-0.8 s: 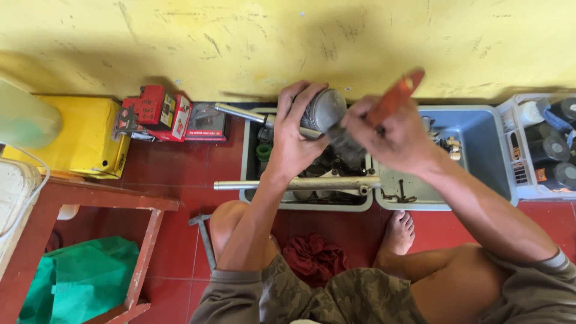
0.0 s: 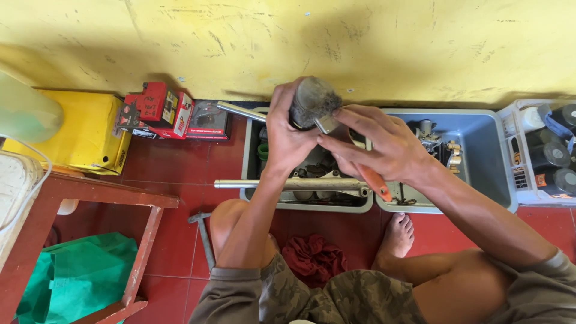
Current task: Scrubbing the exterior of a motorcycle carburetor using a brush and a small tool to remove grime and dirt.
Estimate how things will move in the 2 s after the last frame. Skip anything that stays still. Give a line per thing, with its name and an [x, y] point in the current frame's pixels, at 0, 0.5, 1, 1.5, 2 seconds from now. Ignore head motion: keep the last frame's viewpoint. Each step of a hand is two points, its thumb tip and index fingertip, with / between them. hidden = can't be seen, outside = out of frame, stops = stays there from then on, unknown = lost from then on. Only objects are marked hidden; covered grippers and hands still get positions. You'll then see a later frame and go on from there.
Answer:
grey cylindrical metal carburetor part: [309, 103] [300, 99] [309, 110] [316, 111] [317, 116]
paintbrush with orange handle: [348, 147] [361, 139] [365, 137] [372, 126] [368, 135]
left hand: [335, 117]/[312, 78] [324, 115]/[299, 71] [335, 122]/[312, 80] [338, 126]/[320, 84] [343, 132]/[326, 89]
right hand: [342, 142]/[319, 135] [351, 138]/[338, 127] [352, 130]/[340, 117] [362, 116]/[347, 100] [349, 128]/[333, 118]

